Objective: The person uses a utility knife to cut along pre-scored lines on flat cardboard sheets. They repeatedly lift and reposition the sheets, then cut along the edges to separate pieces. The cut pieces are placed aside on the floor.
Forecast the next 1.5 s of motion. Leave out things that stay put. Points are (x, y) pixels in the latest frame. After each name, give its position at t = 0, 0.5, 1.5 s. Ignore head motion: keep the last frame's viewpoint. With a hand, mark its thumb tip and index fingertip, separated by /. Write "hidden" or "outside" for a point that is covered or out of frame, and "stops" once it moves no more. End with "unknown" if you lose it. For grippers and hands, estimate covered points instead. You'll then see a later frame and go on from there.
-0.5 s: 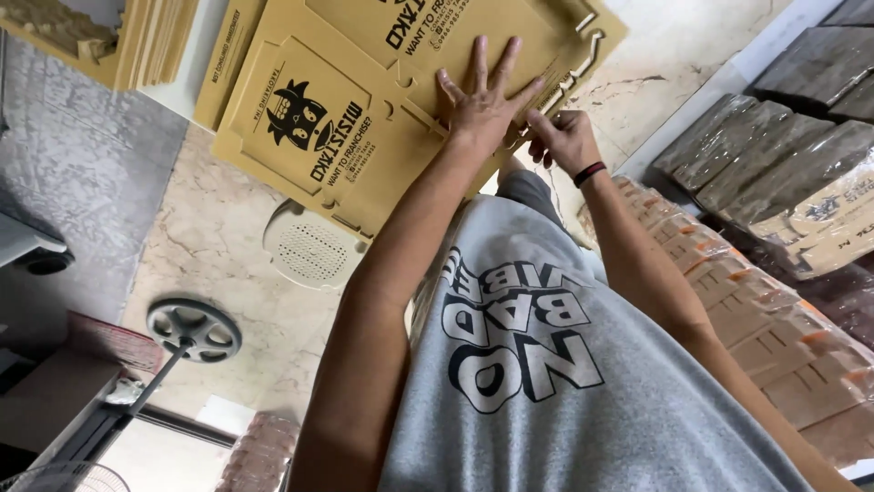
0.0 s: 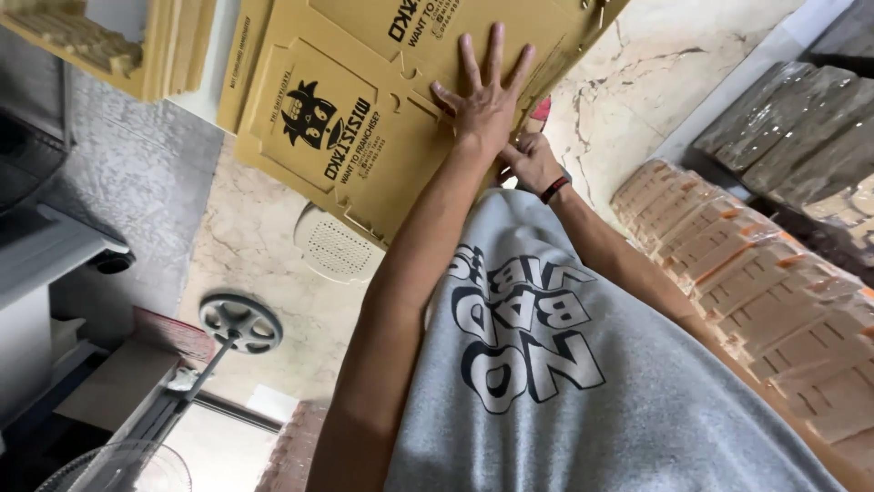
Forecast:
printed die-cut cardboard sheets: (417, 82) (421, 76) (406, 53)
left hand: (476, 107)/(530, 44) (480, 103)/(535, 40) (574, 84)/(552, 38)
right hand: (489, 142)/(507, 170) (514, 122)/(506, 129) (531, 119)/(532, 113)

